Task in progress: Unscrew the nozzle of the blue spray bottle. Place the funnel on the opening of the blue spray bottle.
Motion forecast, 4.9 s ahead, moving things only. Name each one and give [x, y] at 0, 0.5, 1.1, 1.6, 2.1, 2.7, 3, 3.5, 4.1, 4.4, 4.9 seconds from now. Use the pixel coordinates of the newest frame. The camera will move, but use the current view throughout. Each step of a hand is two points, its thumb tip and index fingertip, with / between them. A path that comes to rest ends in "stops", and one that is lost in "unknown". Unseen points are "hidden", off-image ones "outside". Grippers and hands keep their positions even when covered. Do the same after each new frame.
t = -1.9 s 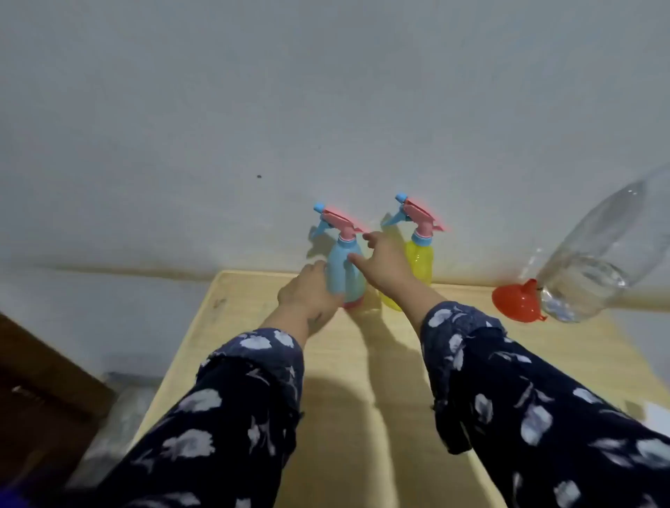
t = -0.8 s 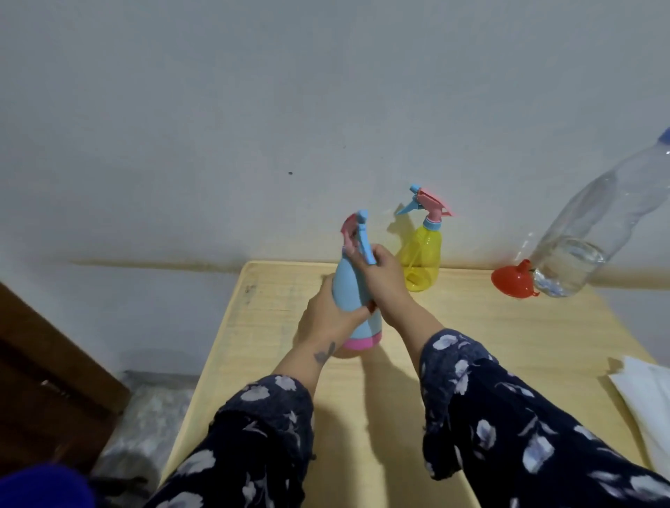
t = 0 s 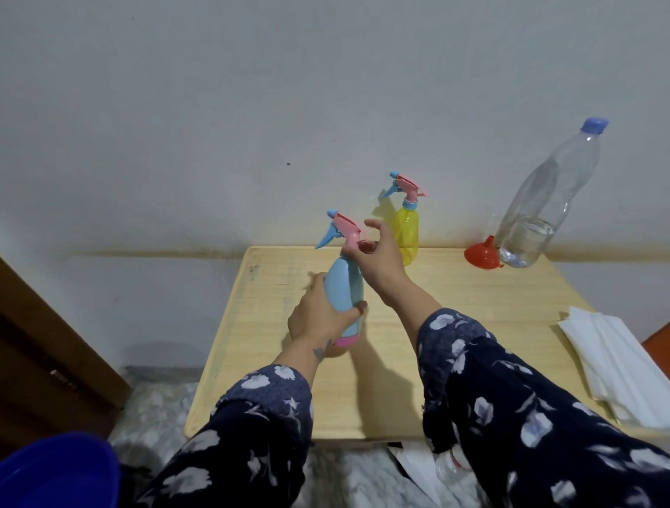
blue spray bottle body: [343, 297] [352, 326] [359, 329] [360, 332] [353, 334] [349, 339] [348, 342] [355, 334] [360, 332] stops
pink and blue spray nozzle: [345, 227] [383, 213] [425, 278] [426, 337] stops
red funnel: [483, 253] [483, 253] [483, 253] [483, 253] [483, 253] [474, 252] [470, 253] [445, 261] [394, 279] [389, 274] [357, 288]
left hand: [365, 300]/[330, 280] [373, 337]/[343, 303] [384, 343]/[351, 305] [386, 348]/[351, 309] [386, 350]/[347, 313] [386, 349]/[347, 316] [384, 351]/[344, 319] [394, 348]/[353, 316] [380, 345]/[353, 310] stops
right hand: [345, 243]/[363, 224] [377, 234]/[394, 206] [427, 297]/[434, 272] [432, 350]/[437, 328] [483, 301]/[490, 290] [468, 260]/[490, 248] [460, 257]/[480, 246] [432, 271]/[460, 246] [376, 284]/[395, 250] [366, 282]/[375, 250] [336, 305]/[344, 266]

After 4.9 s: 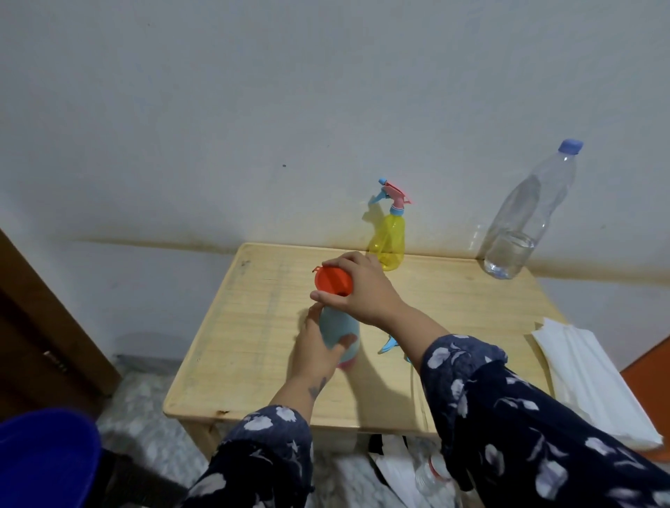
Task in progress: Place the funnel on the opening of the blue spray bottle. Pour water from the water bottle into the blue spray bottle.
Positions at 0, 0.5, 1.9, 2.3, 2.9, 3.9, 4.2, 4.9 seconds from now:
clear plastic water bottle: [530, 213] [530, 213] [533, 206] [536, 205] [534, 277] [549, 306] [547, 306] [540, 302]
blue bottle cap: [571, 147] [571, 147] [572, 146] [577, 141] [594, 194] [608, 218] [607, 219] [575, 330]
left hand: [356, 334]/[328, 303] [298, 283]/[296, 270] [540, 245]/[509, 207] [541, 245]/[507, 206] [540, 330]/[496, 268] [592, 288]/[541, 222] [589, 290]/[537, 223] [578, 292]/[537, 226]
right hand: [311, 294]/[323, 260] [367, 248]/[368, 249] [528, 216]/[550, 197] [530, 216]/[552, 194] [524, 292]/[557, 257] [582, 208]/[586, 207] [565, 212]/[591, 215] [575, 328]/[560, 318]

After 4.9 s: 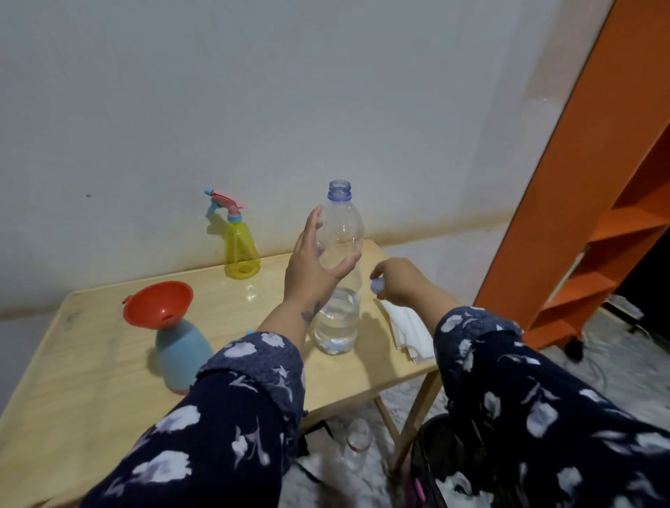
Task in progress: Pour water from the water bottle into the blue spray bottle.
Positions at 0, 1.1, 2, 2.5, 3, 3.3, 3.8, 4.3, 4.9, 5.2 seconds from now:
blue spray bottle body: [182, 354] [182, 354] [193, 353] [199, 352] stops
clear plastic water bottle: [337, 270] [322, 264] [285, 326] [281, 337] [281, 316] [279, 304] [281, 297] [281, 294] stops
blue bottle cap: [377, 285] hidden hidden hidden [371, 350] stops
left hand: [360, 254]/[320, 207] [337, 242]/[294, 207] [185, 341]/[142, 331] [183, 345]/[163, 327] stops
right hand: [380, 283]/[373, 278] [309, 286]/[348, 231] [272, 336]/[235, 270] [278, 344]/[227, 283] [287, 307]/[227, 268] [288, 296]/[224, 262] [285, 295]/[225, 256] [285, 287]/[222, 253] stops

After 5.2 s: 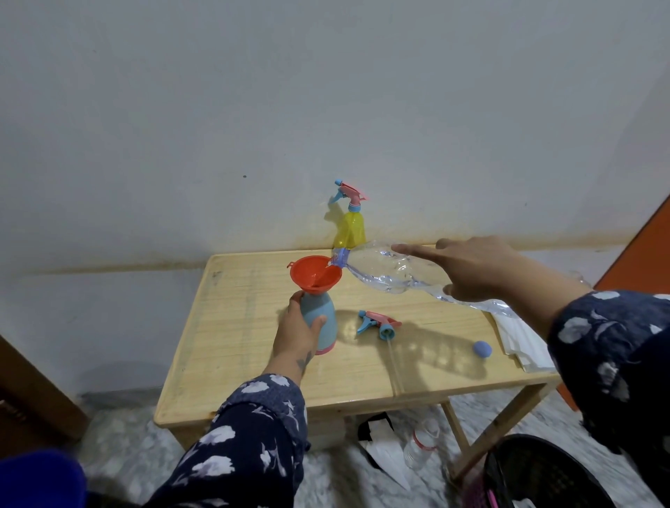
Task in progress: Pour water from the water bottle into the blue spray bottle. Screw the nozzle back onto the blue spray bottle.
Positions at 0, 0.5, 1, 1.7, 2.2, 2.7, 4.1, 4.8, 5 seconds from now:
red funnel: [315, 273] [315, 273] [315, 273] [315, 273] [315, 273] [315, 273] [392, 276] [400, 282] [394, 287]
clear plastic water bottle: [438, 277] [435, 279] [429, 284] [452, 268] [494, 229] [497, 231] [458, 212] stops
left hand: [322, 314]/[304, 292] [322, 314]/[302, 292] [322, 312]/[302, 291] [321, 314]/[299, 295] [319, 319]/[297, 299] [322, 317]/[298, 297] [329, 323]/[304, 293] stops
right hand: [438, 272]/[391, 233] [439, 273]/[391, 236] [436, 282]/[393, 239] [434, 278]/[459, 216] [456, 252]/[500, 219] [449, 261]/[503, 222] [382, 262]/[414, 263] [396, 290]/[414, 277] [377, 310]/[395, 307]

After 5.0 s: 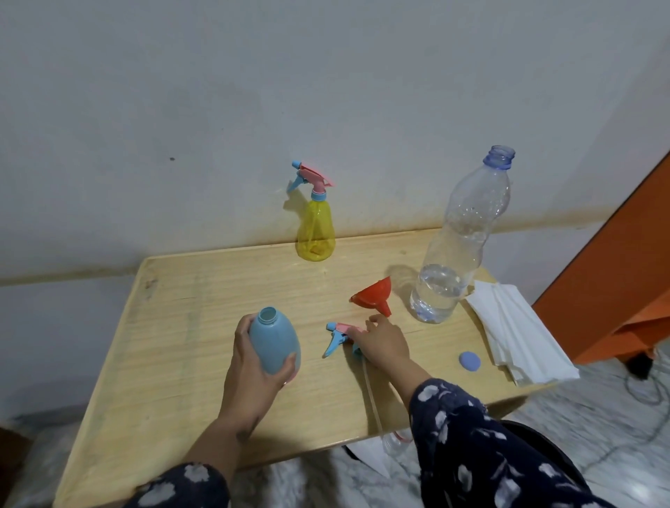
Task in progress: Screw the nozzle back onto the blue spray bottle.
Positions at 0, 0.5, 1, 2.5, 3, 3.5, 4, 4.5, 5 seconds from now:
blue spray bottle body: [274, 344] [273, 345] [267, 326] [280, 268] [275, 286] [268, 290] [275, 299] [256, 307] [238, 337]
pink and blue spray nozzle: [344, 333] [342, 269] [319, 115] [264, 162] [264, 174] [280, 194] [281, 212] [263, 217] [244, 238]
left hand: [295, 355]/[256, 317] [293, 351]/[265, 301] [288, 335]/[265, 272] [299, 258]/[283, 215] [279, 276]/[293, 249] [287, 288]/[272, 234] [294, 297]/[264, 244] [275, 306]/[243, 253] [262, 337]/[239, 279]
right hand: [349, 324]/[370, 315] [338, 278]/[352, 276] [313, 124]/[339, 121] [256, 180]/[266, 138] [276, 209]/[262, 164] [270, 223]/[267, 170] [248, 232]/[270, 192] [246, 237]/[255, 194] [221, 263]/[239, 209]

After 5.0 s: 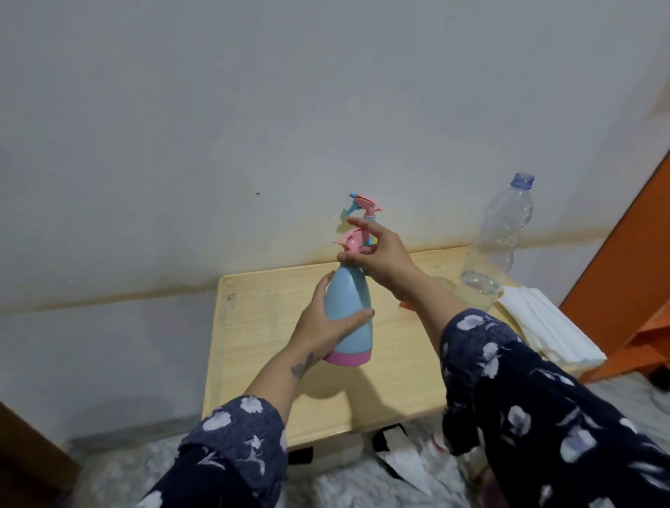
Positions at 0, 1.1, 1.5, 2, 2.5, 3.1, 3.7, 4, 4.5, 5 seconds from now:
blue spray bottle body: [349, 314] [509, 457] [518, 478] [490, 506] [456, 415] [372, 305] [313, 254] stops
pink and blue spray nozzle: [354, 240] [485, 371] [488, 387] [442, 413] [442, 329] [376, 242] [308, 214] [301, 218] stops
left hand: [374, 309]/[340, 275] [353, 408]/[341, 397] [362, 421]/[348, 411] [347, 430]/[333, 420] [419, 382]/[387, 386] [397, 325]/[353, 303] [319, 268]/[298, 253] [314, 267]/[295, 255] [322, 279]/[301, 267] [371, 251]/[349, 236]
right hand: [337, 259]/[345, 222] [464, 362]/[450, 357] [461, 371]/[451, 375] [411, 394]/[398, 399] [418, 318]/[406, 303] [356, 300]/[373, 277] [308, 254]/[316, 234] [302, 256]/[309, 235] [337, 255]/[338, 243] [362, 222]/[374, 215]

